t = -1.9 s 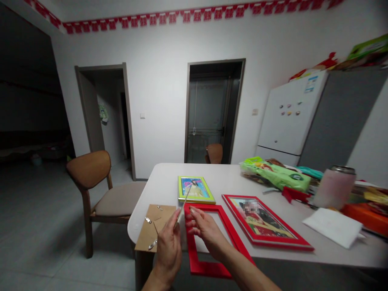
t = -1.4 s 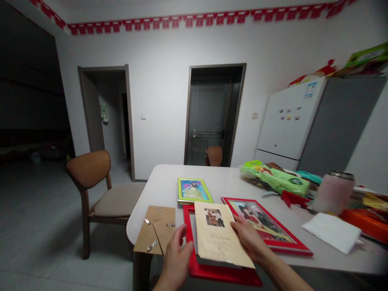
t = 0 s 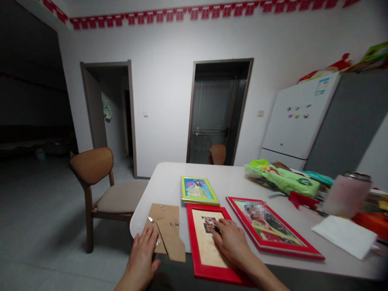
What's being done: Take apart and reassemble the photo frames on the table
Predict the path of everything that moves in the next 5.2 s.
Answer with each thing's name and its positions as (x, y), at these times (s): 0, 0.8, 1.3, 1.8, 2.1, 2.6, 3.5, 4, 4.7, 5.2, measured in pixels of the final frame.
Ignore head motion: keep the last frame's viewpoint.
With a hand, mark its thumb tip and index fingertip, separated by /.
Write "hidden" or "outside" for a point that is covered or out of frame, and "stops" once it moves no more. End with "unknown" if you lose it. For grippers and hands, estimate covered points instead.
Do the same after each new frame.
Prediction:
red photo frame: (218, 240) (218, 240) (218, 240) (218, 241) (219, 241) (219, 242) (215, 240) (217, 241) (216, 239) (227, 235)
brown backing board with stand: (164, 228) (215, 238) (223, 238) (224, 240) (224, 240) (223, 241) (211, 240) (224, 239) (232, 240) (254, 240)
left hand: (150, 260)/(158, 232) (209, 268)/(212, 248) (208, 263)/(212, 252) (219, 289)/(209, 254) (217, 288)/(210, 250) (217, 286)/(209, 252) (217, 289)/(206, 249) (215, 287)/(209, 252) (215, 285)/(209, 251) (236, 281)/(232, 250)
right hand: (214, 230)/(213, 224) (234, 256)/(224, 239) (233, 259)/(223, 241) (232, 237)/(225, 232) (229, 231)/(224, 232) (231, 233)/(227, 237) (202, 218)/(201, 220) (200, 230)/(196, 234) (232, 274)/(218, 270) (267, 257)/(250, 250)

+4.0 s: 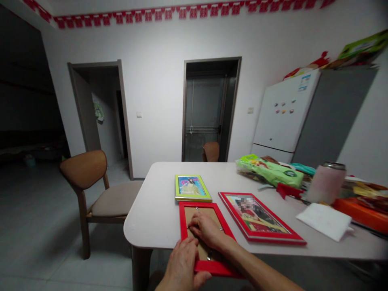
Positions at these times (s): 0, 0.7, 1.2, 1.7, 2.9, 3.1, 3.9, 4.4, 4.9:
red photo frame: (207, 235) (207, 233) (217, 229) (253, 204) (259, 211) stops
purple wedding photo with cream backing paper: hidden hidden hidden (252, 203) (259, 211) stops
brown backing board with stand: (207, 233) (206, 230) (216, 226) hidden hidden hidden hidden hidden hidden
lime green photo frame: (192, 187) (192, 187) (192, 187) (192, 187) (191, 189) (193, 202) (202, 243) (204, 236) (203, 236)
blue photo of woman in yellow gown with cream backing paper: (192, 186) (192, 186) (192, 186) (192, 186) (191, 189) (193, 202) hidden hidden hidden
brown backing board with stand: hidden hidden hidden hidden hidden hidden (201, 241) (201, 233) (202, 233)
left hand: (206, 279)/(200, 246) (206, 278)/(201, 245) (225, 271)/(221, 243) (243, 216)/(229, 198) (189, 203)/(189, 205) (183, 207)/(183, 202) unknown
right hand: (192, 227)/(188, 231) (220, 265)/(208, 263) (253, 246)/(238, 241) (270, 212)/(262, 205) (198, 207)/(195, 203) (195, 224)/(192, 215) (223, 234)/(219, 218) (221, 234)/(215, 221) (215, 226)/(211, 224)

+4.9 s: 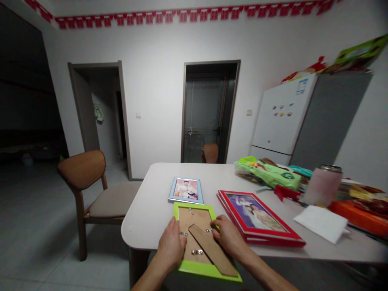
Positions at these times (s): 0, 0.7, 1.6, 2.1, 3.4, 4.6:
blue photo of woman in yellow gown with cream backing paper: hidden hidden hidden hidden (201, 234) (172, 229)
brown backing board with stand: (200, 234) (197, 231) (196, 234) (195, 231) (149, 228) (142, 228)
left hand: (182, 237)/(179, 219) (178, 238)/(177, 221) (179, 242)/(177, 221) (179, 241)/(177, 221) (139, 222)/(139, 218) (151, 238)/(150, 225)
right hand: (213, 228)/(209, 225) (183, 229)/(181, 231) (191, 213)/(187, 211) (200, 256)/(195, 249) (218, 231)/(215, 219) (222, 226)/(221, 214)

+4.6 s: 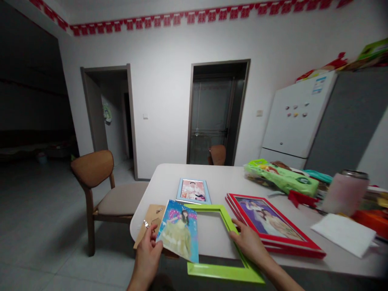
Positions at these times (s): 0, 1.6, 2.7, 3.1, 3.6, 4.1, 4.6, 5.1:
lime green photo frame: (217, 239) (219, 245) (207, 247) (210, 244) (209, 241) (209, 238) stops
blue photo of woman in yellow gown with cream backing paper: (179, 230) (200, 194) hidden (218, 236) (210, 235) (207, 233) (211, 234) (211, 234)
brown backing board with stand: (153, 223) (153, 223) (153, 223) (153, 223) (153, 223) (153, 223) (158, 228) (161, 218)
left hand: (160, 238)/(158, 225) (187, 214)/(183, 205) outside/(202, 261) (198, 285)/(203, 267) (195, 281)/(198, 259) (206, 283)/(211, 262) (156, 257)/(163, 232) (158, 243)/(163, 225)
right hand: (232, 230)/(231, 218) (199, 219)/(188, 224) unknown

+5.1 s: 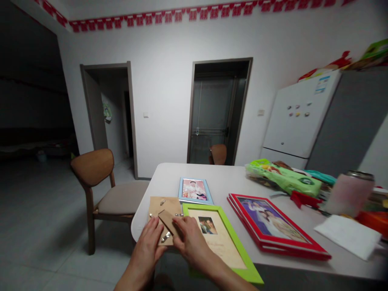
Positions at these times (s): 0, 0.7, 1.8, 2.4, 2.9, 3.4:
brown backing board with stand: (164, 220) (211, 232) (213, 235) (213, 232) stops
left hand: (160, 244)/(165, 226) (216, 267)/(211, 251) (214, 282)/(207, 246) (210, 280)/(207, 248) (211, 281)/(207, 260) (209, 285)/(206, 258)
right hand: (179, 236)/(173, 222) (227, 250)/(220, 239) (228, 230)/(223, 230) (222, 266)/(212, 265) (202, 233)/(198, 237) (200, 234)/(198, 237)

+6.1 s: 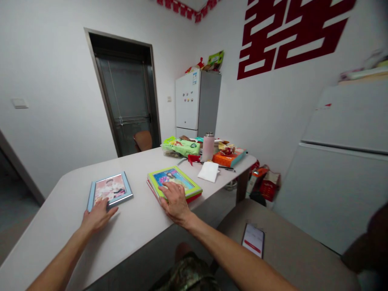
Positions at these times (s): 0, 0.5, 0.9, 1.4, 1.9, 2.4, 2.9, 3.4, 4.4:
light blue photo frame: (110, 191) (111, 221) (107, 207) (110, 241) (115, 244) (112, 246) (111, 249) (112, 248) (105, 262)
brown backing board with stand: hidden hidden hidden (109, 240) (112, 241) (114, 243) (117, 242) (117, 241) (71, 237)
left hand: (116, 205)/(111, 197) (130, 252)/(123, 232) (101, 238)/(99, 221) (85, 286)/(71, 269) outside/(98, 271) outside/(102, 276) outside/(101, 275) outside/(102, 275) (56, 257)/(57, 246)
right hand: (159, 198)/(157, 188) (153, 214)/(147, 204) (132, 226)/(128, 212) (120, 248)/(114, 236) (105, 252)/(102, 243) (104, 229)/(105, 232) (120, 216)/(114, 209) (132, 219)/(129, 222) (89, 246)/(86, 232)

